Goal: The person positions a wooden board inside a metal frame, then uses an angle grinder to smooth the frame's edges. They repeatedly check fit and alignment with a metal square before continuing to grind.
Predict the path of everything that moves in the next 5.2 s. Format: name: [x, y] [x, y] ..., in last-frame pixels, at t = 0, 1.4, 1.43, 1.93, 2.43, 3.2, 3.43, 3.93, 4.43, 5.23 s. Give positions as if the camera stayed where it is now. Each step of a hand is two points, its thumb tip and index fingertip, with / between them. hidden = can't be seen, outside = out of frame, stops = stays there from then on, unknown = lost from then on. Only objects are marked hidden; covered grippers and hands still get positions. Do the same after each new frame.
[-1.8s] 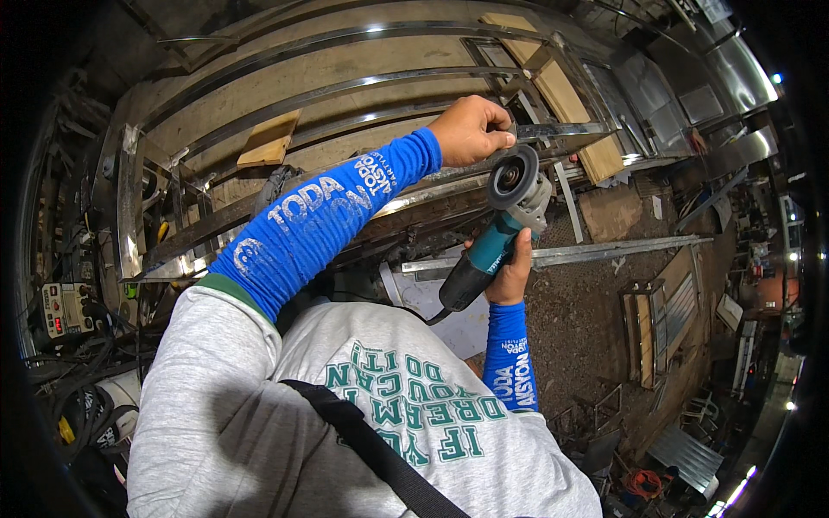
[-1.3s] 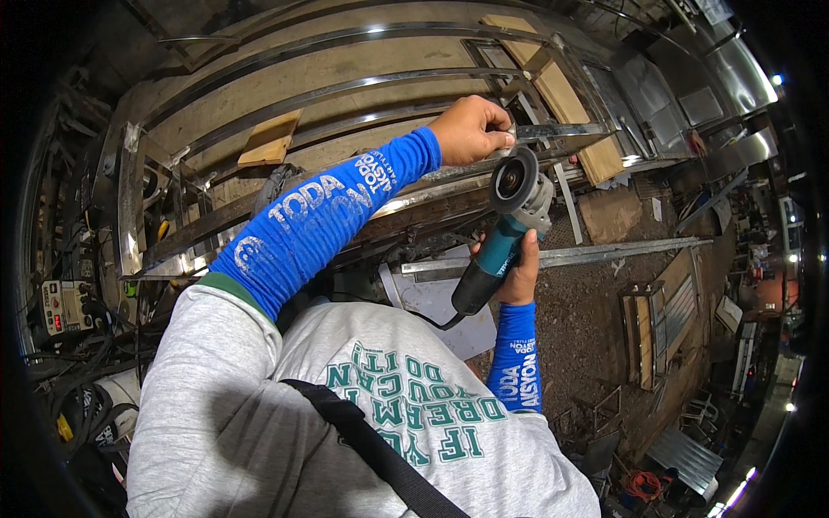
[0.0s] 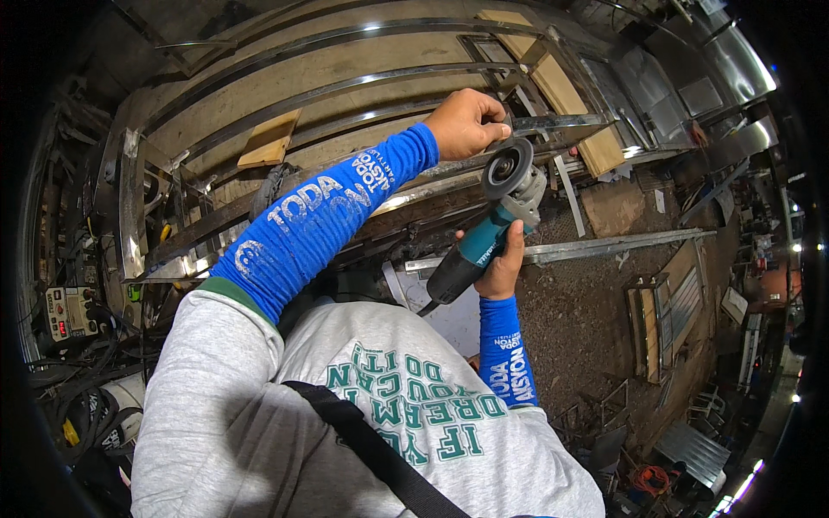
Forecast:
teal angle grinder: [490, 228] [516, 227] [514, 227] [491, 225] [501, 227] [507, 228] [493, 226] [491, 225] [512, 226] [531, 262]
small triangular metal plate: [508, 123] [509, 125] [510, 125] [510, 123] [508, 125] [507, 127] [509, 123] [508, 123] [506, 126] [483, 171]
left hand: [509, 131]/[494, 135] [510, 135]/[497, 137] [510, 135]/[497, 136] [510, 134]/[502, 132] [506, 137]/[502, 133] [506, 139]/[498, 137] [508, 136]/[500, 134] [507, 134]/[498, 133] [507, 135]/[495, 136] [493, 166]/[485, 170]
right hand: [523, 222]/[491, 210] [543, 218]/[514, 215] [540, 218]/[513, 214] [525, 222]/[493, 208] [531, 222]/[498, 217] [535, 223]/[505, 218] [524, 221]/[490, 212] [524, 220]/[487, 209] [540, 217]/[507, 215] [517, 278]/[538, 257]

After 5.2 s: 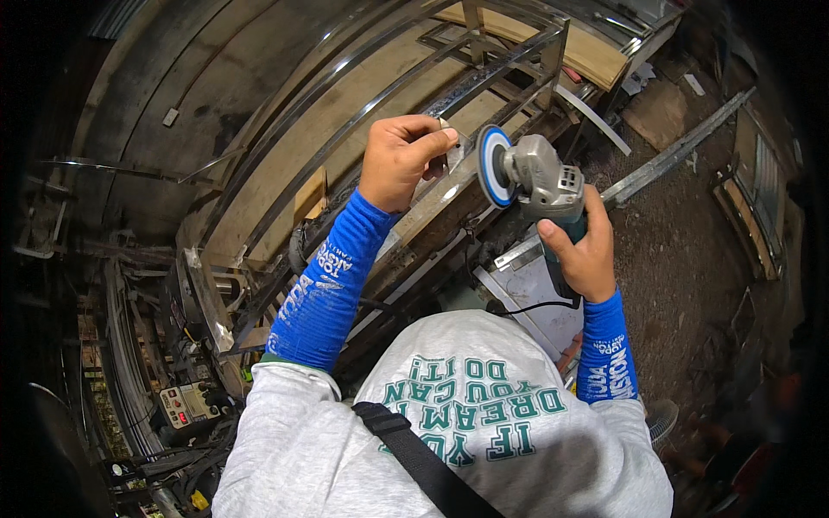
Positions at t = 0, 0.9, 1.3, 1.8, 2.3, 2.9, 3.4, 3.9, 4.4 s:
teal angle grinder: [551, 201] [510, 240] [501, 231] [494, 227] [499, 220] [501, 212] [531, 227] [462, 183] [427, 163]
small triangular metal plate: [451, 142] [412, 161] [412, 161] [405, 172] [404, 184] [396, 186] [384, 320] [375, 371] [343, 392]
left hand: [454, 134]/[455, 141] [411, 168]/[419, 165] [409, 165]/[415, 167] [392, 178]/[408, 167] [394, 179]/[412, 172] [378, 184]/[398, 174] [382, 323]/[386, 317] [376, 375]/[379, 372] [347, 394]/[352, 392]
right hand: [540, 223]/[559, 192] [521, 262]/[526, 211] [519, 261]/[523, 208] [517, 263]/[524, 212] [516, 268]/[530, 205] [512, 259]/[529, 203] [543, 226]/[530, 238] [476, 167]/[459, 183] [451, 151]/[430, 165]

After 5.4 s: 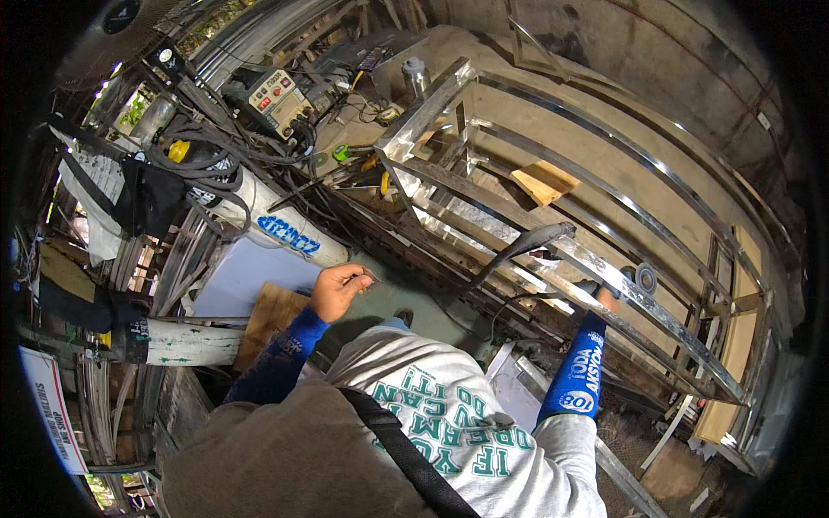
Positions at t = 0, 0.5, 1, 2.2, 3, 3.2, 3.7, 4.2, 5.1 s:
teal angle grinder: [615, 285] [596, 238] stops
small triangular metal plate: [367, 275] [356, 186] [381, 162] [336, 179] [481, 123] [482, 134] [464, 136] [449, 163] [403, 191]
small plywood board: [544, 181] [544, 181] [544, 181] [539, 196] [476, 88] [470, 89] [464, 97] [438, 112] [419, 132]
left hand: [366, 282]/[366, 282] [345, 187]/[348, 194] [378, 162]/[376, 169] [337, 170]/[339, 176] [505, 137]/[518, 135] [501, 143]/[518, 132] [528, 130]/[539, 137] [508, 166]/[517, 172] [450, 185]/[483, 181]
right hand: [604, 273]/[607, 275] [601, 310]/[607, 311] [628, 268]/[651, 260] [574, 220]/[571, 222] [534, 174]/[545, 173] [518, 166]/[533, 164] [476, 156]/[502, 171] [469, 188]/[471, 171] [360, 219]/[377, 220]

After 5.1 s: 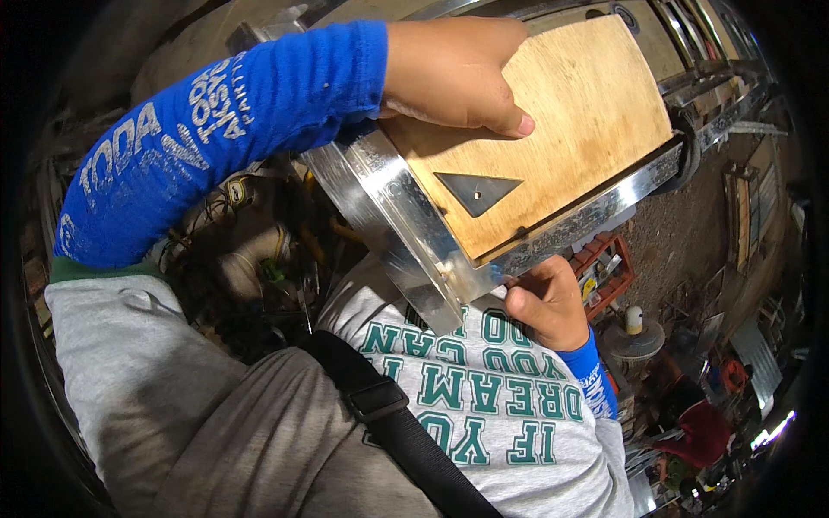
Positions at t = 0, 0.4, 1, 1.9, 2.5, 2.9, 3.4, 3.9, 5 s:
small triangular metal plate: [477, 193] [477, 193] [477, 193] [477, 193] [477, 193] [477, 193] [487, 245] [491, 247] [507, 248]
small plywood board: [538, 129] [548, 131] [551, 128] [547, 141] [546, 139] [545, 140] [550, 141] [554, 143] [558, 138]
left hand: [524, 125]/[517, 77] [533, 123]/[519, 74] [547, 120]/[549, 70] [533, 131]/[536, 77] [528, 127]/[533, 73] [528, 129]/[534, 78] [540, 135]/[530, 72] [555, 133]/[579, 76] [542, 191]/[605, 87]
right hand: [518, 285]/[496, 250] [495, 281]/[478, 263] [493, 279]/[479, 250] [510, 276]/[501, 252] [530, 257]/[522, 239] [563, 298]/[574, 276] [523, 240]/[510, 225] [524, 245]/[512, 227] [691, 61]/[691, 47]

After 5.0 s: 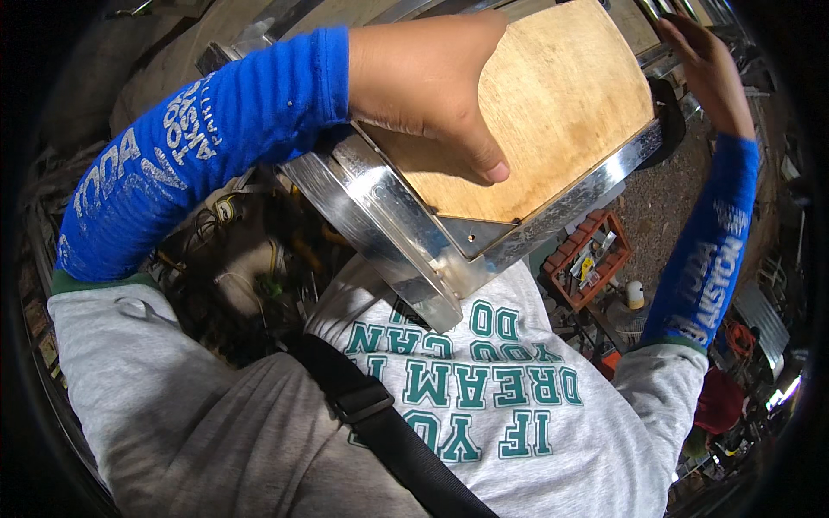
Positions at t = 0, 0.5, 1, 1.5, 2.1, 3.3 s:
small plywood board: [521, 119] [535, 119] [531, 116] [530, 116] [533, 119] [538, 121]
black welding torch with hose: [667, 119] [680, 120] [758, 153] [650, 181] [652, 173] [611, 234]
left hand: [508, 175]/[566, 61] [486, 171]/[517, 48] [479, 172]/[512, 50] [486, 179]/[533, 44] [487, 167]/[514, 52] [498, 169]/[511, 54]
right hand: [663, 29]/[661, 15] [624, 60]/[623, 52] [730, 126]/[726, 108] [592, 173]/[580, 149] [593, 161]/[579, 146] [570, 235]/[554, 201]

